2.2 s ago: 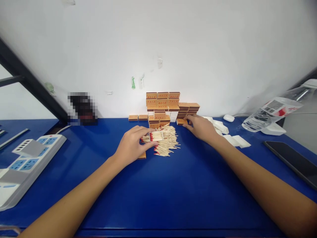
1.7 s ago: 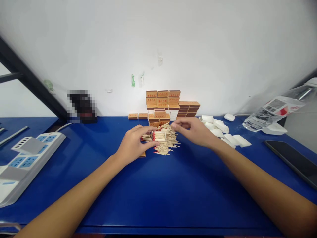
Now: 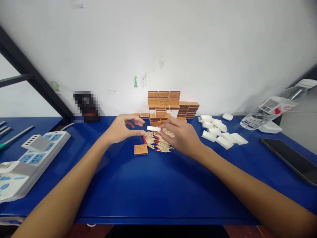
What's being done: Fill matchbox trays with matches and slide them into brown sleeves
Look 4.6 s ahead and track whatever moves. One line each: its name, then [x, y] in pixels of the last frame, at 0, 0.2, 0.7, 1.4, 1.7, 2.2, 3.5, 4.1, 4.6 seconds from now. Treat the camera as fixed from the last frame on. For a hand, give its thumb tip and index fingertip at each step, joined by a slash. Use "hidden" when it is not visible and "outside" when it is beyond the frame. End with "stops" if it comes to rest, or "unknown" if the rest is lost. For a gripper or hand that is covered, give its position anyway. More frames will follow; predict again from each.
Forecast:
white matchbox tray: [154, 129] [183, 117] [222, 126] stops
brown matchbox sleeve: [141, 149] [141, 149] [140, 146] [158, 130] [168, 132] [194, 120] [191, 120] stops
white matchbox tray: hidden hidden hidden [148, 133] [155, 133] [153, 132] [153, 132] [152, 130] [151, 129]
bunch of red-tipped matches: hidden hidden hidden [148, 133] [155, 133] [153, 132] [153, 132] [152, 132] [151, 137]
left hand: [146, 135]/[144, 127] [141, 153]/[137, 143] [136, 152]/[137, 146] [154, 137]/[154, 129] [156, 140]/[156, 130] [153, 138]/[152, 129] [154, 139]/[152, 130] [152, 136]/[152, 127] [149, 133]/[148, 129]
right hand: [162, 130]/[161, 130] [187, 120]/[189, 122] [211, 112]/[211, 119] [170, 128]/[165, 133] [171, 130]/[174, 137] [196, 119]/[199, 120] [188, 120]/[193, 116] [155, 129]/[158, 134] [156, 132]/[157, 133]

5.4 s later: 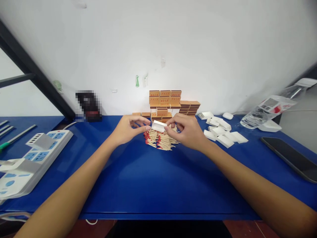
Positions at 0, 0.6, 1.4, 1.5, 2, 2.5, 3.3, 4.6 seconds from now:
white matchbox tray: [159, 126] [223, 125] stops
brown matchbox sleeve: [137, 114] [137, 114] [137, 116] [139, 116] [121, 135] [169, 129] [169, 126] [189, 116]
brown matchbox sleeve: [146, 114] [146, 114] [146, 114] [147, 115] [132, 135] [130, 138] stops
left hand: [151, 128]/[151, 124] [138, 120]/[137, 119] [143, 121]/[138, 113] [146, 121]/[142, 114] [131, 139]/[127, 133] [178, 136]/[185, 116] [168, 132]/[167, 122] [169, 131]/[164, 121]
right hand: [167, 127]/[167, 128] [231, 118]/[238, 121] [220, 113]/[220, 117] [219, 113]/[219, 117] [217, 114]/[217, 117] [173, 130]/[170, 131] [176, 127]/[172, 129] [190, 114]/[194, 116]

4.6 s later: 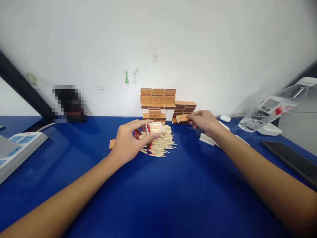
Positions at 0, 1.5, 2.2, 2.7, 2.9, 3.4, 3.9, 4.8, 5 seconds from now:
brown matchbox sleeve: [183, 118] [177, 118] stops
white matchbox tray: [155, 128] [153, 129] [155, 130] [155, 128] [155, 129] [157, 127] [216, 124] stops
bunch of red-tipped matches: [155, 128] [152, 129] [154, 130] [155, 134] [155, 137] [155, 137] hidden hidden hidden
brown matchbox sleeve: [113, 143] [113, 143] [113, 143] [113, 143] [114, 144] [115, 144] [117, 144] [154, 127] [156, 128]
left hand: [159, 135]/[154, 123] [159, 135]/[154, 122] [159, 137]/[156, 122] [152, 132]/[152, 127] [150, 132]/[152, 127] [151, 130]/[152, 121] [119, 143]/[114, 133] [154, 135]/[153, 123] [155, 136]/[156, 123]
right hand: [185, 116]/[189, 119] [177, 118]/[183, 119] [159, 127]/[164, 137] [158, 129]/[159, 132] [160, 131]/[160, 130] [164, 130]/[161, 127] [217, 113]/[221, 118] [173, 123]/[172, 125] [171, 127]/[166, 128]

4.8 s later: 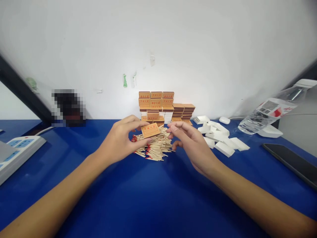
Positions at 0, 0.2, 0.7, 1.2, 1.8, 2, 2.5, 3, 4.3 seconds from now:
brown matchbox sleeve: [151, 130] [153, 132] [167, 129] [189, 119] [186, 121] stops
white matchbox tray: hidden [144, 135] [150, 133] [150, 133] [151, 135] [155, 135] [153, 130] [152, 123] [158, 171]
left hand: [151, 138]/[151, 126] [152, 139]/[154, 126] [153, 140]/[151, 126] [155, 142]/[151, 129] [155, 142]/[149, 129] [159, 145]/[154, 130] [148, 130]/[149, 126] [148, 128]/[148, 122] [152, 171]/[150, 160]
right hand: [171, 126]/[170, 128] [168, 131]/[164, 131] [171, 128]/[174, 136] [194, 117]/[198, 120] [185, 119]/[189, 123] [162, 130]/[167, 141] [155, 126]/[161, 136] [158, 124]/[157, 125] [168, 151]/[177, 156]

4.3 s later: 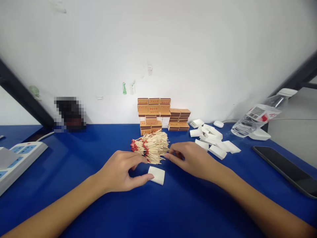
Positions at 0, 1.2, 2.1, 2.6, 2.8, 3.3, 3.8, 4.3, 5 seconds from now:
small bunch of red-tipped matches: hidden hidden hidden hidden hidden [151, 141] [153, 140] [165, 153] [157, 170]
left hand: [151, 176]/[149, 165] [158, 194]/[152, 169] [149, 184]/[151, 166] [150, 181]/[152, 169] [150, 182]/[151, 169] [149, 182]/[152, 168] [149, 183]/[151, 170] [150, 180]/[151, 168] [150, 179]/[150, 168]
right hand: [166, 156]/[175, 160] [175, 165]/[180, 170] [177, 147]/[174, 147] [173, 142]/[171, 143] [160, 139]/[159, 138] [155, 144]/[153, 142] [157, 141]/[159, 142] [168, 154]/[171, 158] [164, 170]/[164, 173]

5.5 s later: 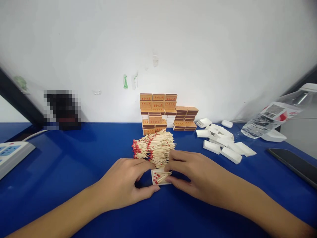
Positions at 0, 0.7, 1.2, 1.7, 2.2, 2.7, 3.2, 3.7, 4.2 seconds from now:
white matchbox tray: [161, 177] [162, 176] [162, 176] [162, 176] [162, 179] [162, 181] [163, 181] stops
small bunch of red-tipped matches: [161, 177] [161, 179] [161, 179] [161, 180] [160, 182] [162, 184] [162, 185] [164, 188] [164, 187]
single red-tipped match: hidden hidden hidden hidden hidden [167, 167] [165, 177] [164, 182] [164, 181]
left hand: [156, 186]/[155, 173] [156, 186]/[155, 173] [157, 186]/[155, 173] [156, 185]/[156, 172] [157, 186]/[158, 173] [156, 188]/[158, 175] [155, 191]/[156, 178] [157, 195]/[157, 182] [158, 193]/[157, 181]
right hand: [169, 176]/[169, 178] [172, 177]/[170, 182] [172, 176]/[173, 180] [166, 176]/[169, 184] [164, 180]/[166, 184] [176, 166]/[177, 170] [174, 175]/[173, 180] [162, 156]/[163, 154] [160, 152]/[162, 154]

